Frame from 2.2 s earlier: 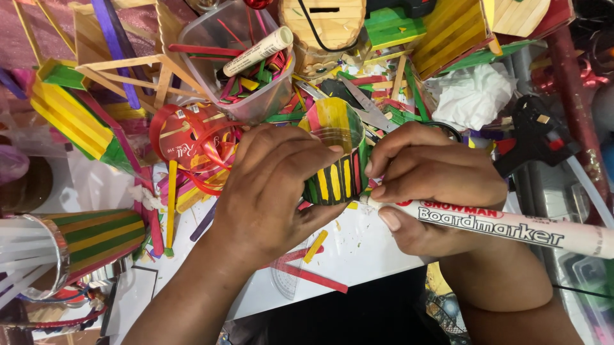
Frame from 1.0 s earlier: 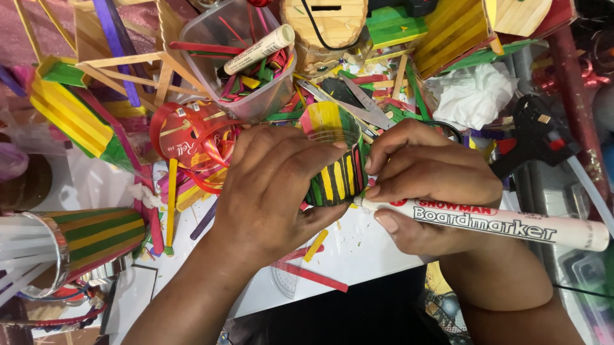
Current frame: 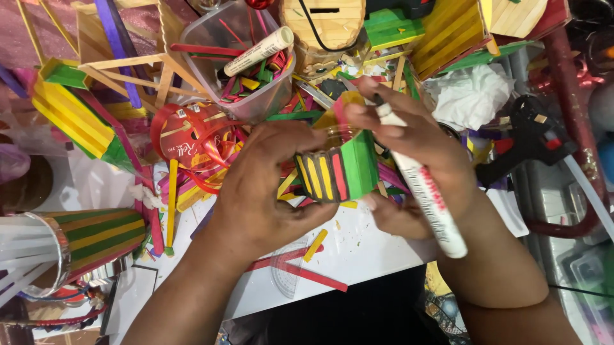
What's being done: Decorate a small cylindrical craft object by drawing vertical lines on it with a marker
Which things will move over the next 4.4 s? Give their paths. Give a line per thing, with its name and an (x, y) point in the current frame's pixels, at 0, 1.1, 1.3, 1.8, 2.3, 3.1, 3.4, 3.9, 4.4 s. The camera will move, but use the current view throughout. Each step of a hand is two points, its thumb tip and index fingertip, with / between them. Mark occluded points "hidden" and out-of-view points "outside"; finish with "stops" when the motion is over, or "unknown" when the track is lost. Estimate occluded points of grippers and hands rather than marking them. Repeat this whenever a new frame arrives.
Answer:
white Snowman board marker: (420, 176) (472, 226) (471, 225) (473, 226) (470, 226) (477, 224) (478, 224) (484, 225) (489, 229)
left hand: (339, 191)/(314, 139) (350, 194)/(344, 158) (348, 186)/(347, 158) (352, 181)/(346, 162) (351, 190)/(346, 162) stops
right hand: (390, 129)/(376, 104) (397, 205)/(398, 177) (396, 205)/(396, 174) (393, 203)/(393, 174) (393, 207)/(390, 177) (396, 202)/(398, 174) (397, 200)/(397, 172) (400, 201)/(395, 173) (396, 205)/(393, 181)

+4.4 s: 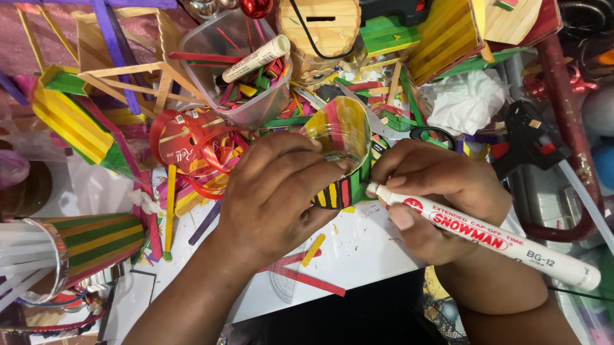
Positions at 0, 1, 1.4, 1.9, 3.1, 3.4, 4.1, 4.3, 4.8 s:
left hand: (346, 196)/(343, 163) (344, 196)/(338, 155) (348, 201)/(339, 155) (347, 204)/(338, 155) (350, 203)/(337, 155) (352, 204)/(340, 158) (353, 202)/(348, 165) (356, 201)/(349, 164) (353, 212)/(348, 164)
right hand: (391, 209)/(388, 186) (389, 218)/(391, 202) (386, 218)/(390, 205) (387, 222)/(386, 206) (392, 216)/(393, 204) (396, 214)/(392, 198) (400, 208)/(393, 178) (401, 209)/(395, 179) (395, 211)/(390, 180)

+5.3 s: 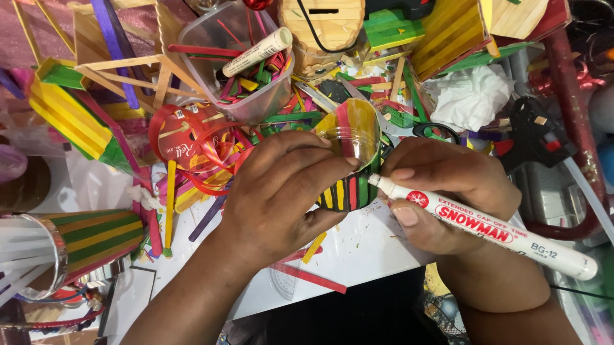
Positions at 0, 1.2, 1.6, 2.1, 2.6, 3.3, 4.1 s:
white Snowman board marker: (481, 223) (486, 232) (490, 236) (491, 232) (487, 225) (494, 220) (495, 222)
left hand: (357, 198)/(351, 160) (354, 205)/(344, 153) (353, 205)/(344, 155) (354, 201)/(345, 155) (356, 211)/(349, 159) (356, 215)/(354, 166) (359, 204)/(353, 162)
right hand: (398, 209)/(394, 178) (386, 216)/(385, 201) (389, 221)/(385, 207) (389, 211)/(390, 196) (396, 211)/(391, 188) (405, 203)/(400, 175) (406, 203)/(397, 177)

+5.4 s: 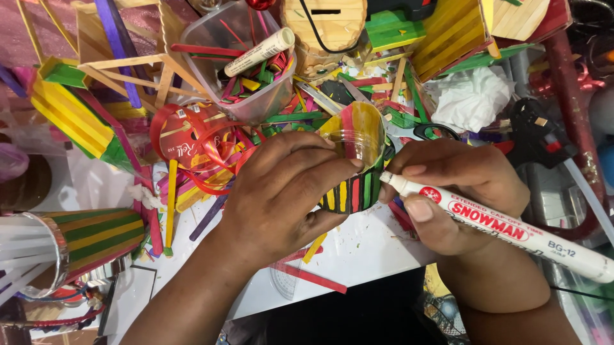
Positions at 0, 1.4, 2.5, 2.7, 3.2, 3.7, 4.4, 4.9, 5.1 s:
small striped craft-stick cup: (352, 159) (342, 154) (349, 174) (347, 168) (339, 166) (340, 164) (330, 164) stops
white Snowman board marker: (498, 223) (498, 237) (432, 175) (425, 175) (437, 183) (426, 188) (502, 199) (503, 221) (503, 220)
left hand: (358, 213)/(355, 162) (353, 202)/(341, 151) (336, 202)/(327, 146) (334, 193)/(330, 135) (334, 198)/(309, 130) (328, 196)/(305, 114) (328, 189)/(302, 121) (333, 183)/(308, 119) (332, 185)/(311, 119)
right hand: (410, 202)/(402, 177) (395, 221)/(395, 206) (374, 209)/(395, 135) (362, 204)/(390, 135) (358, 214)/(405, 147) (358, 212)/(385, 157) (442, 193)/(445, 147) (394, 213)/(394, 191) (394, 211)/(387, 192)

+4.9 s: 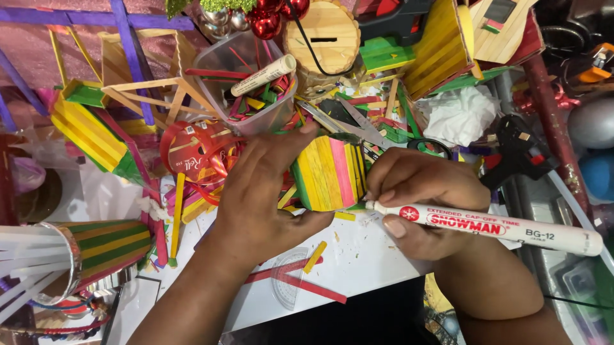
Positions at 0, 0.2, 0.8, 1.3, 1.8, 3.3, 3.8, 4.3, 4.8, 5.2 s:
small striped craft-stick cup: (328, 173) (329, 174) (330, 174) (331, 175) (332, 177) (334, 180) (335, 181) (337, 183) (340, 186) (341, 187)
white Snowman board marker: (483, 224) (483, 224) (483, 222) (487, 221) (488, 219) (490, 211) (490, 207) (491, 204) (494, 201) (496, 200)
left hand: (331, 193)/(307, 135) (330, 196)/(311, 135) (330, 193)/(311, 135) (332, 195)/(311, 136) (336, 197)/(315, 137) (340, 203)/(322, 141) (341, 203)/(324, 142) (344, 203)/(325, 144) (348, 204)/(329, 146) (346, 206)/(331, 151)
right hand: (387, 220)/(386, 199) (386, 218)/(380, 200) (387, 217)/(383, 199) (386, 217)/(384, 201) (387, 217)/(386, 197) (390, 203)/(387, 181) (388, 202)/(387, 179) (391, 201)/(391, 176) (396, 197)/(392, 174) (399, 193)/(397, 172)

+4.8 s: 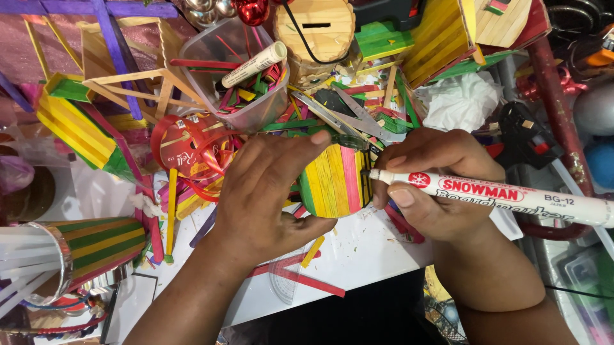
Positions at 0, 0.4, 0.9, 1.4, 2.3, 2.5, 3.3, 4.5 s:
left hand: (343, 197)/(322, 138) (341, 200)/(324, 143) (343, 202)/(328, 147) (344, 205)/(332, 148) (345, 205)/(334, 147) (345, 205)/(335, 147) (346, 203)/(336, 148) (343, 204)/(330, 142)
right hand: (392, 191)/(388, 167) (395, 186)/(393, 164) (398, 186)/(399, 157) (401, 184)/(397, 156) (407, 186)/(411, 158) (400, 186)/(404, 161) (398, 186)/(404, 161) (389, 195)/(386, 179)

